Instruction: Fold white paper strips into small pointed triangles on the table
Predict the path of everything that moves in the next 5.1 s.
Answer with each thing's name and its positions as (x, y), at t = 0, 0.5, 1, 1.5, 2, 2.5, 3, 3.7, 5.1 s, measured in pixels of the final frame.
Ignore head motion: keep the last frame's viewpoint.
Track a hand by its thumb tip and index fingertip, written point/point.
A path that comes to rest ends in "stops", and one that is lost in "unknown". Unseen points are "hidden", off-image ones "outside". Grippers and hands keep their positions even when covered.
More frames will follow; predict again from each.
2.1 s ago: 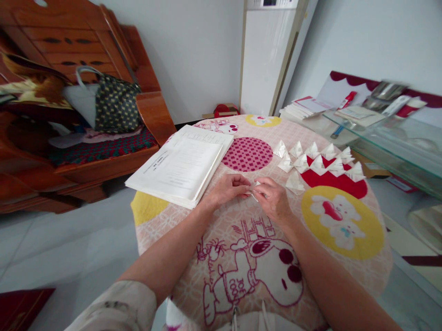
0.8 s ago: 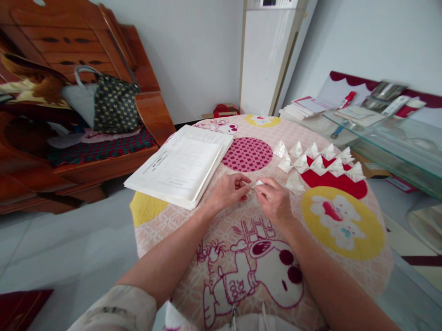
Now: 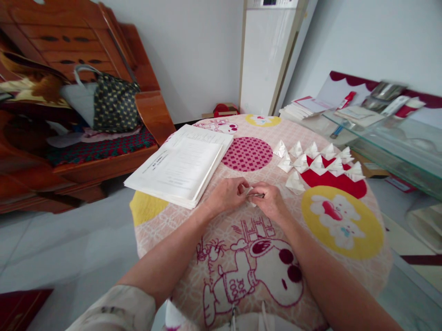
small folded white paper triangle: (251, 194) (253, 197) (256, 196) (259, 197) (260, 197) (258, 196) (257, 197) (254, 195) (308, 180)
left hand: (244, 195)/(249, 190) (250, 196)/(252, 195) (250, 196)/(253, 198) (249, 196)/(251, 198) (249, 196)/(251, 198) (249, 196)/(250, 199) (247, 197)/(250, 199) (242, 173)/(241, 180) (240, 180)/(242, 182)
right hand: (250, 197)/(247, 198) (253, 194)/(253, 194) (263, 194)/(259, 192) (270, 198)/(258, 196) (271, 196)/(260, 194) (263, 191)/(267, 201) (266, 191)/(261, 192) (269, 193)/(262, 191) (320, 183)/(316, 187)

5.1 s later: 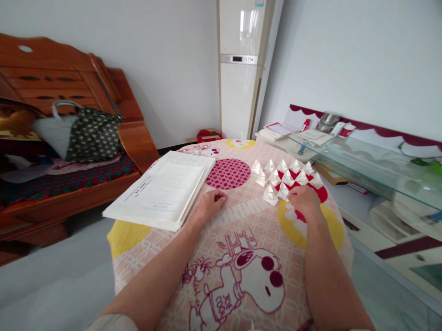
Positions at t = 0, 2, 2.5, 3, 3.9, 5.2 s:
white printed paper sheet: (171, 188) hidden (166, 189) (165, 186) (160, 186) (219, 207)
right hand: (292, 194)/(290, 197) (250, 216)/(252, 220) (250, 216)/(250, 220) (250, 216)/(251, 221) (250, 216)/(250, 220) (255, 215)/(245, 203)

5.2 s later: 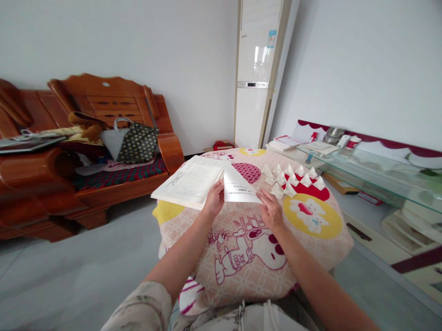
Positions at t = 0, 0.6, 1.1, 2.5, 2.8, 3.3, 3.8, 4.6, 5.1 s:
white printed paper sheet: (238, 187) (245, 204) (243, 196) (246, 207) stops
left hand: (226, 183)/(226, 181) (230, 198)/(237, 190) (222, 183)/(240, 195) (233, 208)/(229, 209) (231, 204)/(224, 206) stops
right hand: (264, 204)/(256, 194) (270, 208)/(261, 200) (266, 202)/(264, 201) (264, 210)/(263, 213) (264, 207)/(263, 199) (265, 207)/(262, 208) stops

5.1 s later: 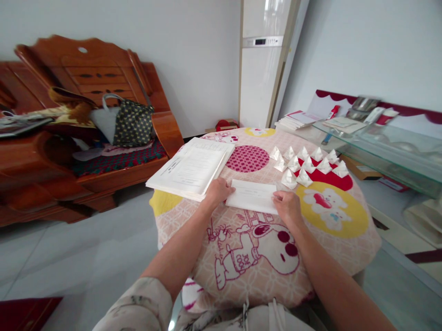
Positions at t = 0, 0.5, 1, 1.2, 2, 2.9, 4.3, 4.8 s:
left hand: (232, 189)/(227, 191) (232, 188)/(227, 191) (231, 188)/(227, 191) (231, 188)/(227, 190) (231, 188)/(231, 185) (243, 203)/(250, 192) (257, 203)/(254, 187) (254, 200)/(253, 186)
right hand: (274, 198)/(271, 198) (274, 198)/(270, 197) (274, 196)/(271, 194) (274, 197)/(271, 196) (274, 196)/(271, 194) (274, 197)/(272, 193) (271, 193)/(265, 196) (258, 209)/(255, 211)

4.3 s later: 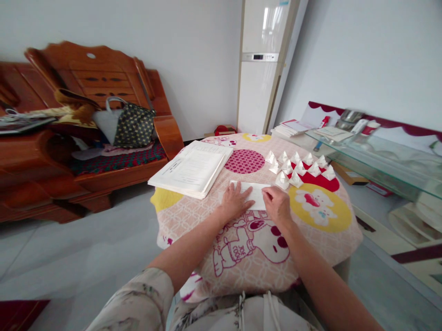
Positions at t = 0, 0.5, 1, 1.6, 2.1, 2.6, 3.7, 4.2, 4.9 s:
left hand: (253, 202)/(250, 188) (250, 199)/(249, 187) (251, 199)/(250, 187) (251, 199)/(250, 187) (247, 209)/(248, 188) (228, 205)/(242, 192) (242, 211)/(245, 191) (245, 197)/(246, 198) (242, 191)/(244, 193)
right hand: (266, 193)/(261, 195) (254, 207)/(251, 210) (278, 213)/(275, 215) (262, 195)/(257, 187) (255, 202)/(252, 191) (255, 202)/(253, 191) (266, 197)/(259, 189) (278, 190)/(273, 188) (273, 191)/(268, 185)

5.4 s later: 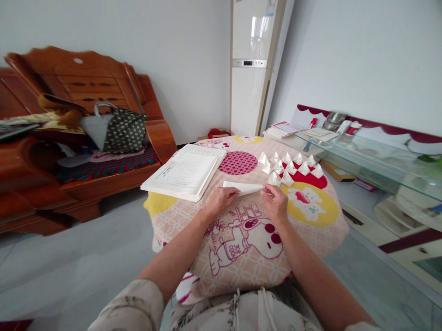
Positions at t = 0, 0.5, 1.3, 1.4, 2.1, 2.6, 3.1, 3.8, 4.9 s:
left hand: (236, 195)/(240, 194) (242, 198)/(244, 199) (237, 194)/(240, 196) (237, 194)/(240, 196) (241, 196)/(244, 196) (232, 192)/(234, 192) (241, 197)/(242, 191) (235, 183)/(232, 185) (234, 184)/(229, 194)
right hand: (263, 191)/(261, 185) (254, 196)/(247, 195) (257, 194)/(252, 193) (258, 195)/(253, 196) (252, 196)/(247, 198) (260, 194)/(256, 199) (255, 196)/(248, 195) (266, 187)/(267, 176) (259, 191)/(260, 184)

